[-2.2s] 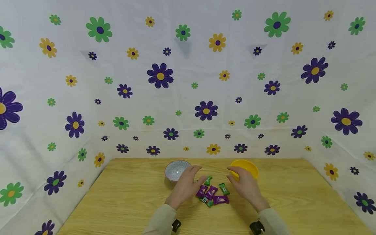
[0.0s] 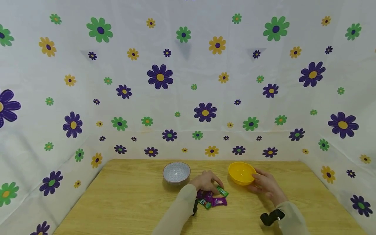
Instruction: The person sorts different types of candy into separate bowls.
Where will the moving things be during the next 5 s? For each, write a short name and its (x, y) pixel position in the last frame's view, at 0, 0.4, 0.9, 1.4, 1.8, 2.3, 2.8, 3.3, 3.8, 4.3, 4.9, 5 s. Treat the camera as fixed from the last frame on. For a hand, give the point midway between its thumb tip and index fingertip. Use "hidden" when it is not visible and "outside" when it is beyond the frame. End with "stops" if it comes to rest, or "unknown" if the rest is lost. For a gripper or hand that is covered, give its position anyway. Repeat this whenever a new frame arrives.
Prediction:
green wrapped candy: (222, 191) (222, 191) (223, 191) (222, 186) (223, 181) (227, 177) (234, 171) (235, 172) (242, 178) stops
left hand: (214, 186) (213, 187) (212, 186) (212, 183) (213, 178) (218, 174) (223, 170) (226, 169) (215, 166) (205, 171) (201, 177) (201, 177)

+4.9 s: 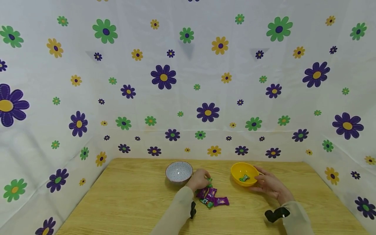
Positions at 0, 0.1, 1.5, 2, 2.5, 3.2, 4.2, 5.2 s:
green wrapped candy: (210, 182) (210, 182) (219, 178) (227, 174) (236, 174) (245, 176) stops
left hand: (203, 176) (203, 177) (212, 169) (219, 165) (225, 164) (227, 168) (214, 170) (192, 179)

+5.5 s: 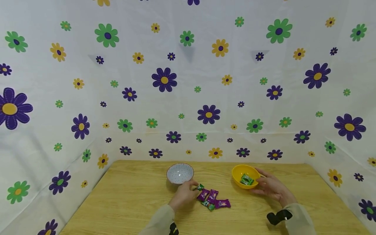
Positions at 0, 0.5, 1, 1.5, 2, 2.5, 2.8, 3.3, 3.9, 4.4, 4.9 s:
green wrapped candy: (200, 188) (200, 190) (200, 190) (201, 187) (207, 178) (227, 171) (234, 172) (246, 179) stops
left hand: (192, 184) (191, 187) (190, 189) (192, 186) (201, 178) (219, 172) (225, 171) (225, 171) (214, 173) (203, 188) (199, 196)

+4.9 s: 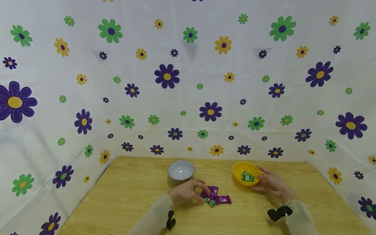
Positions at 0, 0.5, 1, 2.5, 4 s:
green wrapped candy: (210, 201) (210, 201) (210, 203) (210, 198) (239, 169)
left hand: (200, 192) (201, 195) (200, 195) (201, 193) (228, 168)

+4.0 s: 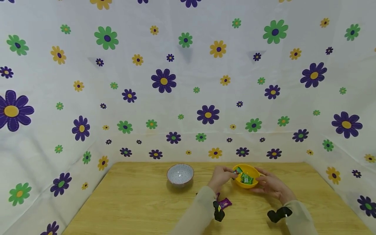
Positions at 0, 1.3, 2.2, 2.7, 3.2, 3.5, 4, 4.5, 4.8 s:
green wrapped candy: (238, 171) (241, 178) stops
left hand: (227, 170) (219, 167) (198, 167) (183, 163) (172, 163) (166, 163) (164, 166) stops
right hand: (246, 170) (245, 170) (247, 170) (247, 170) (248, 170) (248, 169) (251, 167) (240, 171) (231, 180)

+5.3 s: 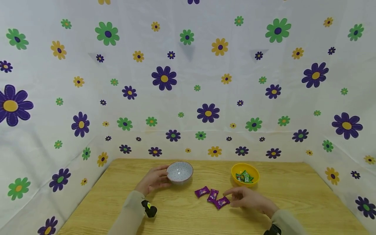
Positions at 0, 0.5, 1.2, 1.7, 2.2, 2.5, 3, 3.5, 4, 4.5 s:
purple wrapped candy: (222, 202) (222, 202) (222, 204) (221, 199) (212, 190) (207, 184) (198, 179) (191, 172) (185, 171) (179, 176)
right hand: (218, 193) (215, 194) (216, 198) (215, 194) (207, 187) (202, 182) (193, 177) (187, 172) (181, 170) (184, 169)

